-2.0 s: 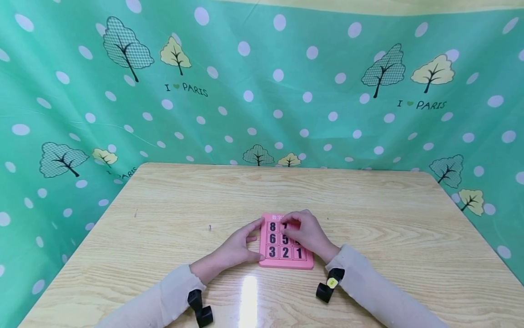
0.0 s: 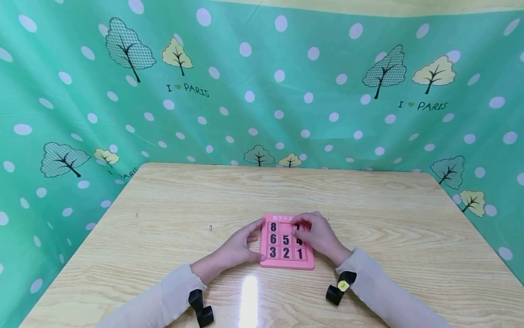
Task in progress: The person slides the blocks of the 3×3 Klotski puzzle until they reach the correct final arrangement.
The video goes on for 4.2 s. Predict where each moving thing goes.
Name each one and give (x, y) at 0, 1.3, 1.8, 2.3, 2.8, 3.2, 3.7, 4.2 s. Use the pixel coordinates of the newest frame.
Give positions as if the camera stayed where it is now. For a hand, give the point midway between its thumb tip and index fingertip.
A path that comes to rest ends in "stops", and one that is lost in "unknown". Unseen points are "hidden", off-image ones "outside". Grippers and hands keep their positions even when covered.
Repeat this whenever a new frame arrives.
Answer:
pink number 8 tile: (273, 227) (274, 226) (273, 226) (274, 227) (282, 227) (286, 227) stops
right hand: (289, 230) (265, 227) (264, 227) (264, 227) (271, 228) (276, 229) (277, 229) (275, 238)

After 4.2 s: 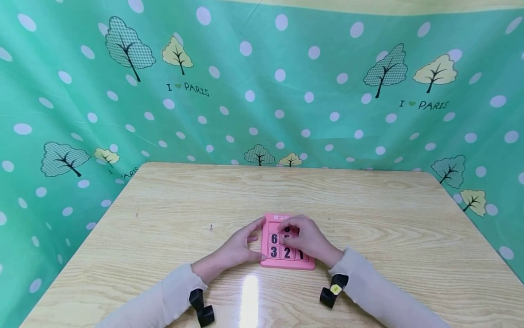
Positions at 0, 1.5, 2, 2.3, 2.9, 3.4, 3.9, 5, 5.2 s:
pink number 6 tile: (274, 239) (275, 228) stops
pink number 3 tile: (274, 251) (274, 251) (274, 251) (274, 251) (274, 251) (274, 251) (273, 252) (274, 239) (275, 239)
right hand: (276, 238) (275, 230) (276, 228) (276, 229) (278, 247) (277, 255) (275, 256) (274, 241) (274, 241)

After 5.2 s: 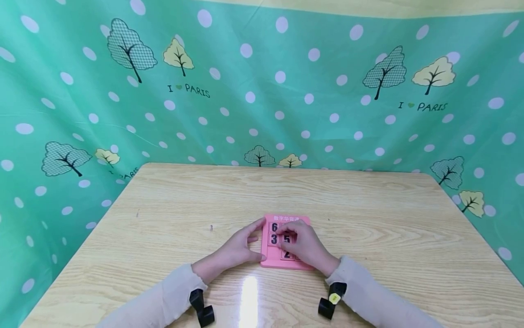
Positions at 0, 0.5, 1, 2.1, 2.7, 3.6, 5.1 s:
pink number 2 tile: (287, 253) (287, 253) (287, 253) (286, 253) (281, 253) (273, 252) (273, 253)
right hand: (274, 241) (283, 250) (290, 257) (289, 258) (285, 257) (277, 257) (297, 255)

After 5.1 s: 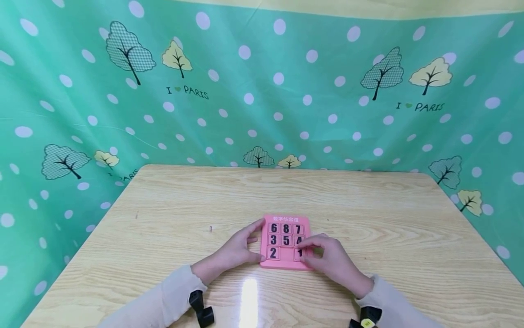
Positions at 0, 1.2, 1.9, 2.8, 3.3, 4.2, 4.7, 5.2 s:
pink number 1 tile: (300, 253) (298, 255) (288, 254) stops
right hand: (296, 255) (302, 258) (292, 259) (294, 253) (302, 244) (302, 245) stops

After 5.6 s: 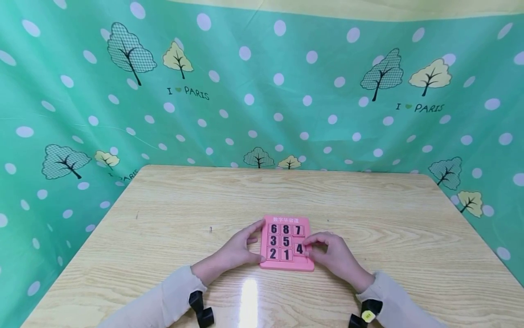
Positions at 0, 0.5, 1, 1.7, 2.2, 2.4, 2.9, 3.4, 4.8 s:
pink number 7 tile: (298, 231) (298, 231) (298, 231) (298, 231) (298, 231) (298, 231) (298, 231) (298, 236) (298, 243)
right hand: (302, 252) (302, 257) (302, 259) (301, 236) (301, 233) (301, 233) (300, 234) (300, 239) (298, 240)

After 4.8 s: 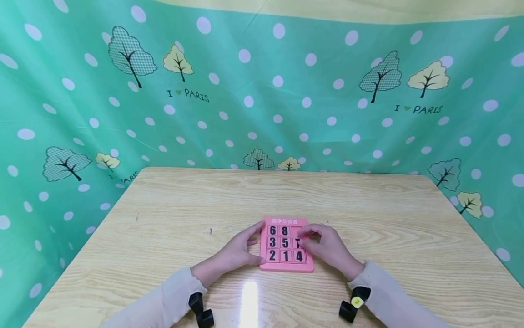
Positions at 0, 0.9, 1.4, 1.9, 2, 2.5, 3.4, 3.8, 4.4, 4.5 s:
pink number 8 tile: (285, 231) (285, 231) (285, 230) (285, 230) (285, 230) (286, 231) (297, 231) (296, 230) hidden hidden
right hand: (297, 241) (282, 230) (277, 232) (276, 232) (276, 232) (276, 232) (288, 232) (287, 232) (272, 232) (271, 232)

